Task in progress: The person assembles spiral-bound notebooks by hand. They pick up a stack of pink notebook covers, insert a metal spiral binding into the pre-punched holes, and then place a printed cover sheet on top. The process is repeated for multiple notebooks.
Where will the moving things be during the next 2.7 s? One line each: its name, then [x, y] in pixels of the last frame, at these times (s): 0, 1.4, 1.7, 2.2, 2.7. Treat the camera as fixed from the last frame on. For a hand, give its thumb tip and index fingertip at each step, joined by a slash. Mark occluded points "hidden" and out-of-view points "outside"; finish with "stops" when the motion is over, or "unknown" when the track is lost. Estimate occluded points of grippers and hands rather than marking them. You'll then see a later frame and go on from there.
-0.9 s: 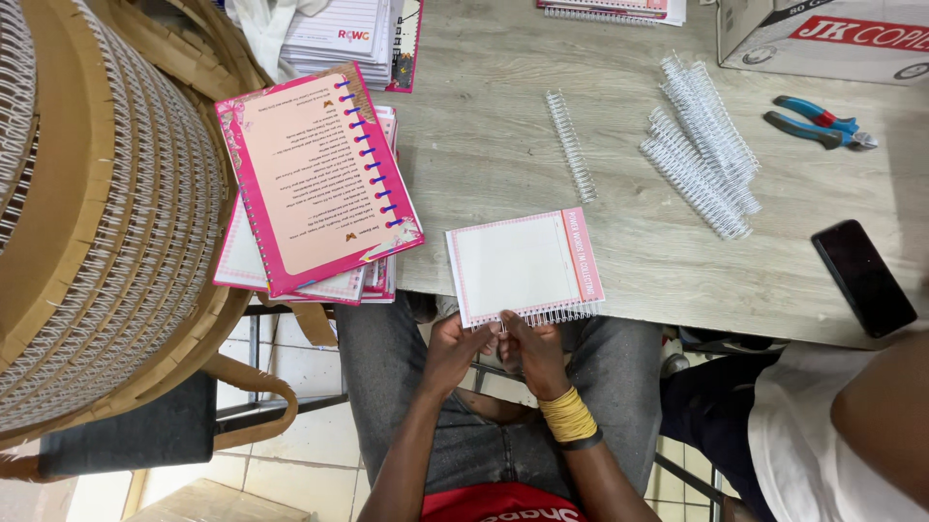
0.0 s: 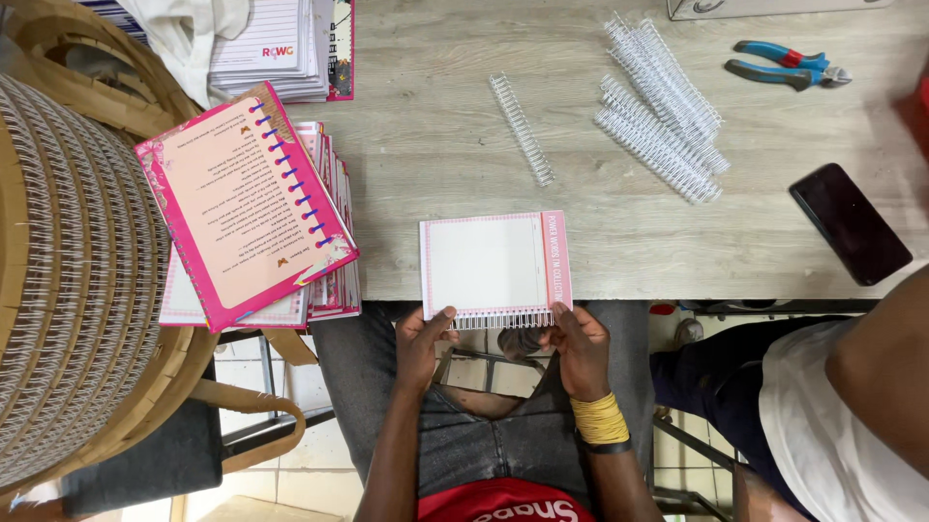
left hand: [450, 309]/[450, 315] [477, 327]/[474, 330] [464, 319]/[466, 330] [445, 324]/[455, 333] [455, 319]/[454, 331]
right hand: [559, 306]/[553, 317] [489, 319]/[493, 336] [531, 308]/[529, 322] [563, 286]/[556, 332] [520, 321]/[517, 339]

